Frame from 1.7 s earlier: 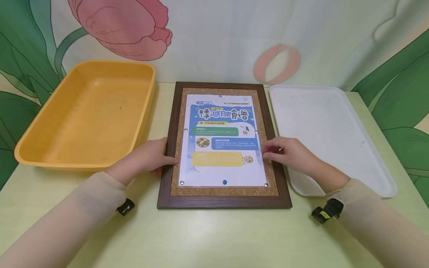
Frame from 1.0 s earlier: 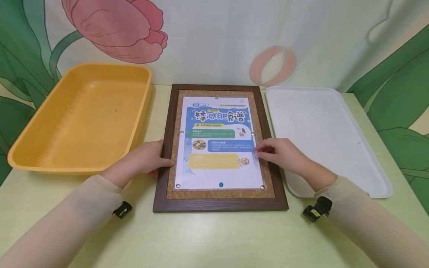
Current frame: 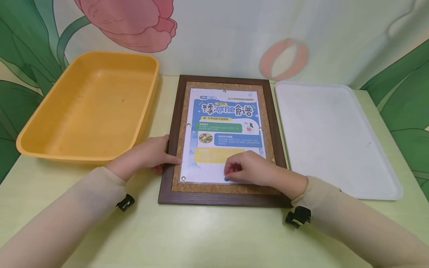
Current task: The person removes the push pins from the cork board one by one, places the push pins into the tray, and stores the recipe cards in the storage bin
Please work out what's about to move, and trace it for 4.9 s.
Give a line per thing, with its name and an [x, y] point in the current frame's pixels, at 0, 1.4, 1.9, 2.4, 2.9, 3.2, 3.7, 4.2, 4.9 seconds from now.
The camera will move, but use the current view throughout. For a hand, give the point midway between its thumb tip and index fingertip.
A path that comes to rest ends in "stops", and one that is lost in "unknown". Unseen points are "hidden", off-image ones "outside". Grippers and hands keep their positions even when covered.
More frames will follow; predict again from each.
right hand: [225, 175] [187, 176] stops

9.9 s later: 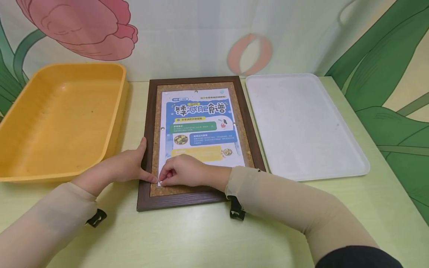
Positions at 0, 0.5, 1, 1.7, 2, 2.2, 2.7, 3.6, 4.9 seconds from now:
silver push pin: [160, 183] [161, 183] [160, 182] [160, 183] [161, 183] [160, 183] [160, 182] [161, 181] [204, 148]
right hand: [166, 180] [166, 180] [166, 180] [166, 181] [167, 180] [167, 179] [169, 179] [166, 178] [207, 149]

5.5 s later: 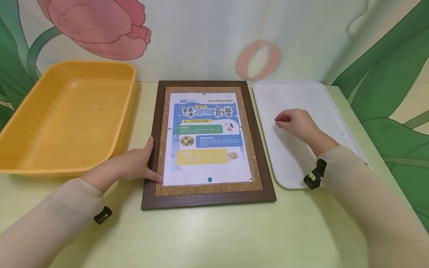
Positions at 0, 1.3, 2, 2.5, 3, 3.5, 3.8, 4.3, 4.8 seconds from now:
right hand: [272, 124] [277, 122] [251, 178] stops

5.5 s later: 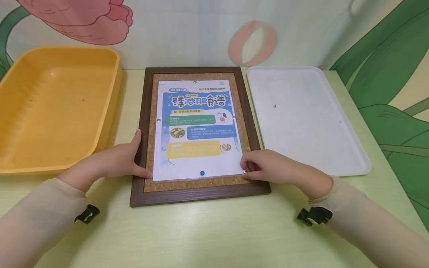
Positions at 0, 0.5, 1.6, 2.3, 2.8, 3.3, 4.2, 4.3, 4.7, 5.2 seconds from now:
silver push pin: [245, 171] [245, 172] [245, 171] [251, 156] [275, 121] [281, 113] [282, 106] stops
right hand: [242, 171] [242, 171] [245, 171] [250, 156] [271, 122] [276, 114] [277, 109] [277, 109] [276, 110] [272, 108]

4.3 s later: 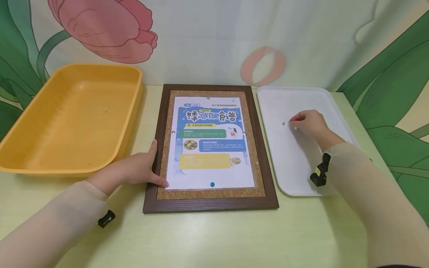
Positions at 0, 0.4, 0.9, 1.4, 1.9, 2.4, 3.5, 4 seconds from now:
right hand: [285, 125] [284, 126] [280, 124] [248, 147] [241, 157] [227, 169] [213, 181] [212, 182]

